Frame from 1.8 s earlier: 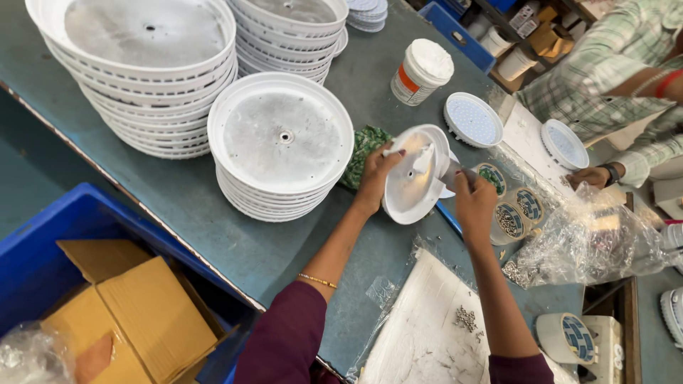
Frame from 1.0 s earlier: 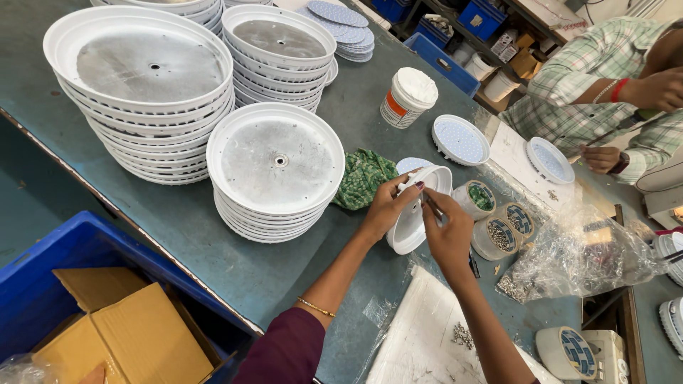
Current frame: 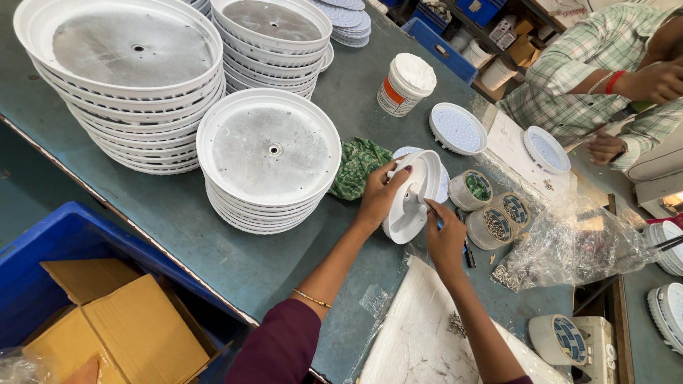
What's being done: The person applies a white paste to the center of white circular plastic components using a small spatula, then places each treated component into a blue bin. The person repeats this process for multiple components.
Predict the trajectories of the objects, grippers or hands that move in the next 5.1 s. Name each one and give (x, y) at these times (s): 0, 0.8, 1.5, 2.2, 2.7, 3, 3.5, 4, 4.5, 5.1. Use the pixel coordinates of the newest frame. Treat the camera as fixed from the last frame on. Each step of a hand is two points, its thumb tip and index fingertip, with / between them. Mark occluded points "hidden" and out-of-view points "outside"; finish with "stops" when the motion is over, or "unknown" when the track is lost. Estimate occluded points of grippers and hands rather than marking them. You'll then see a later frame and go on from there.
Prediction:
metal spatula: (427, 205) (448, 207) (438, 202) (430, 198) (409, 181) (415, 177) (368, 222) (386, 199) (396, 196) (395, 232)
left hand: (407, 171)/(414, 162) (423, 189)/(420, 165) (411, 184)/(413, 164) (401, 183)/(404, 164) (393, 182)/(399, 164) (383, 177)/(390, 160) (366, 166)/(376, 158) (367, 166)/(374, 155) (370, 168)/(378, 155) (379, 175)/(386, 158)
right hand: (430, 212)/(428, 200) (439, 213)/(435, 204) (437, 204)/(439, 191) (425, 196)/(422, 198) (405, 187)/(410, 178) (409, 181)/(413, 173) (373, 245)/(367, 221) (384, 216)/(381, 199) (400, 205)/(398, 191) (391, 232)/(391, 222)

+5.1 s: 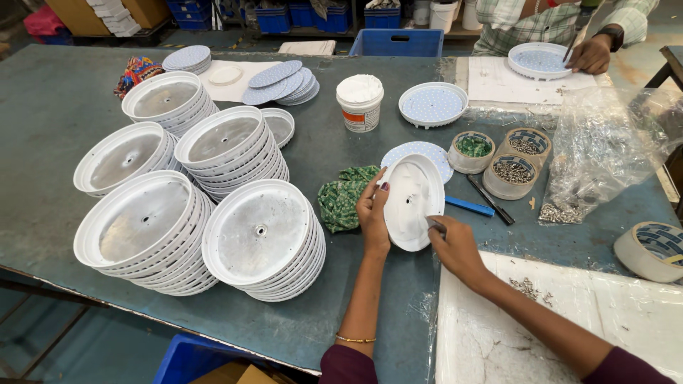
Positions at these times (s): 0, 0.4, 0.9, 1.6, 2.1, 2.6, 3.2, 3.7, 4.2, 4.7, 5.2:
metal spatula: (435, 225) (440, 182) (441, 202) (433, 222) (460, 226) (505, 177) (520, 164) (464, 167) (440, 181) (430, 131) (358, 83)
white round housing: (412, 202) (412, 203) (414, 203) (413, 204) (392, 223) (401, 243) stops
pale blue LED disc: (420, 157) (420, 157) (420, 157) (420, 157) (420, 157) (411, 167) (408, 134) (446, 196) (425, 189) (364, 192) (368, 192)
left hand: (386, 187)/(385, 169) (388, 189)/(385, 169) (389, 188)/(386, 170) (382, 187)/(382, 168) (342, 190)/(352, 195) (427, 184)/(387, 137) (417, 124)/(392, 104) (392, 199)/(432, 172) (372, 195)/(412, 176) (317, 201)/(362, 158) (330, 209)/(372, 162)
right hand: (431, 228)/(428, 218) (439, 189)/(433, 176) (441, 211)/(434, 199) (431, 227)/(428, 214) (465, 222)/(457, 216) (519, 180)/(509, 169) (537, 163)/(522, 152) (471, 192)/(475, 156) (450, 222)/(441, 188) (439, 134)/(431, 127) (356, 83)/(347, 77)

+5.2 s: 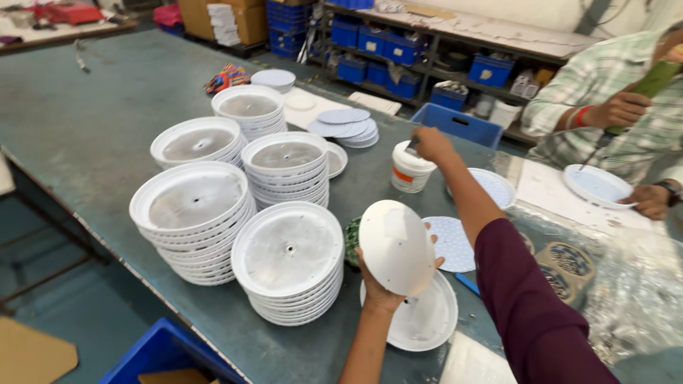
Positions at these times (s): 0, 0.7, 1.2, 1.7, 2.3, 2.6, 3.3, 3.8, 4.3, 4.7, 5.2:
metal spatula: (413, 145) (419, 149) (431, 153) (421, 151) (441, 148) (435, 200) (471, 244) (488, 252) (468, 280) (450, 311) (474, 285)
pale blue LED disc: (396, 247) (401, 247) (400, 247) (399, 246) (399, 244) (405, 244) (422, 255) (463, 282) (457, 276) stops
left hand: (352, 250)/(405, 220) (361, 252)/(414, 218) (361, 247)/(412, 216) (362, 247)/(414, 215) (366, 241)/(411, 216) (369, 240)/(413, 220) (392, 260)/(430, 238) (447, 286)/(465, 238) (437, 268)/(458, 253) (412, 243)/(461, 248) (414, 248)/(447, 249)
right hand: (411, 145)/(405, 137) (414, 143)/(411, 135) (428, 146)/(424, 137) (420, 141)/(419, 134) (443, 145)/(439, 137) (446, 210)/(439, 192) (478, 247)/(474, 248) (481, 259)/(481, 245) (465, 289)/(465, 270) (460, 322)/(450, 307) (475, 289)/(470, 269)

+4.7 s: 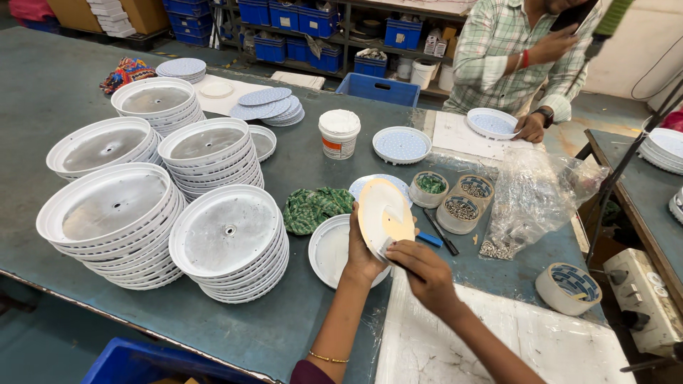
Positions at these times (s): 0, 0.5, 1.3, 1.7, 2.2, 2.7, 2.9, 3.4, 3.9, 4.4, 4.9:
metal spatula: (393, 254) (410, 227) (415, 254) (414, 223) (406, 223) (403, 251) (420, 223) (397, 224) (398, 250) (401, 240) (423, 210)
pale blue LED disc: (385, 220) (384, 222) (391, 219) (389, 220) (388, 224) (376, 220) (395, 231) (372, 216) (386, 219) (388, 230) (352, 209)
left hand: (351, 204)/(394, 199) (355, 209)/(384, 203) (400, 239)/(381, 183) (367, 234)/(389, 203) (366, 234)/(388, 216) (346, 218)/(378, 207) (359, 223)/(390, 217) (329, 216)/(370, 198) (371, 237)/(364, 189) (362, 227)/(383, 225) (321, 207)/(343, 184)
right hand: (403, 261)/(392, 250) (411, 231)/(404, 215) (405, 258)/(405, 248) (406, 223)/(406, 210) (409, 231)/(405, 216) (393, 250)/(387, 235) (418, 227)/(412, 212) (403, 238)/(395, 224) (390, 256)/(387, 248) (393, 235)/(393, 214) (430, 222)/(427, 209)

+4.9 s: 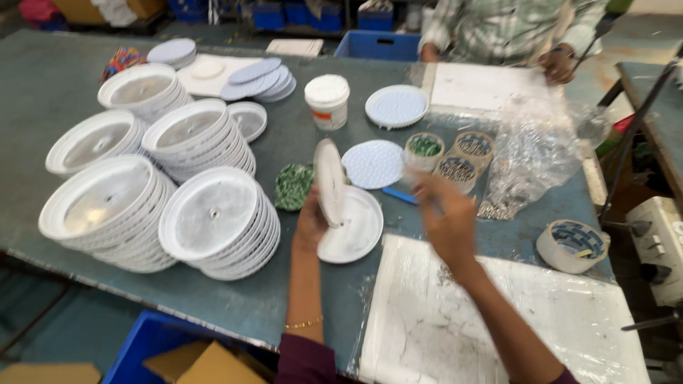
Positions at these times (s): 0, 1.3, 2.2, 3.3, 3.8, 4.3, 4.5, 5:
metal spatula: (411, 176) (574, 138) (577, 139) hidden hidden hidden (537, 115) (570, 106)
white round housing: (347, 225) (326, 202) (394, 109) stops
pale blue LED disc: (331, 182) (327, 204) (394, 110) stops
green patterned cloth: (293, 186) (293, 186) (293, 186) (318, 185) (323, 194) stops
left hand: (310, 182)/(336, 156) (281, 225)/(289, 226) (340, 100)/(362, 117) (323, 160)/(313, 169) outside/(531, 283) outside outside outside
right hand: (419, 188)/(416, 175) (577, 134)/(573, 123) (584, 137)/(580, 128) unknown

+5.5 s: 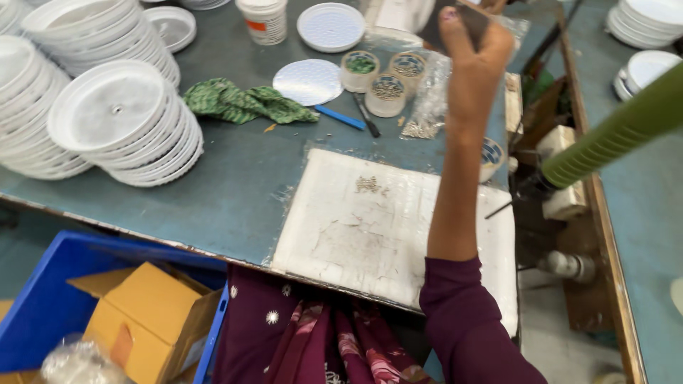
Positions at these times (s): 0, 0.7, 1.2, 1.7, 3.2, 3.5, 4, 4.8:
metal spatula: (448, 23) (419, 17) (478, 39) (486, 22) (401, 68) (394, 84) outside outside
white round housing: (109, 106) (109, 106) (109, 106) (109, 106) (324, 201) (334, 199) (319, 180) (329, 179)
left hand: outside/(348, 320) (438, 341)/(451, 292) (677, 374)/outside (216, 207)/(205, 153) (294, 183)/(284, 171) (315, 167)/(324, 166) (319, 133)/(327, 140) (324, 133)/(331, 143)
right hand: (452, 19)/(461, 14) (425, 12)/(418, 1) (494, 20)/(505, 10) (492, 22)/(500, 14) (411, 63)/(412, 59) (392, 78)/(389, 75) outside outside

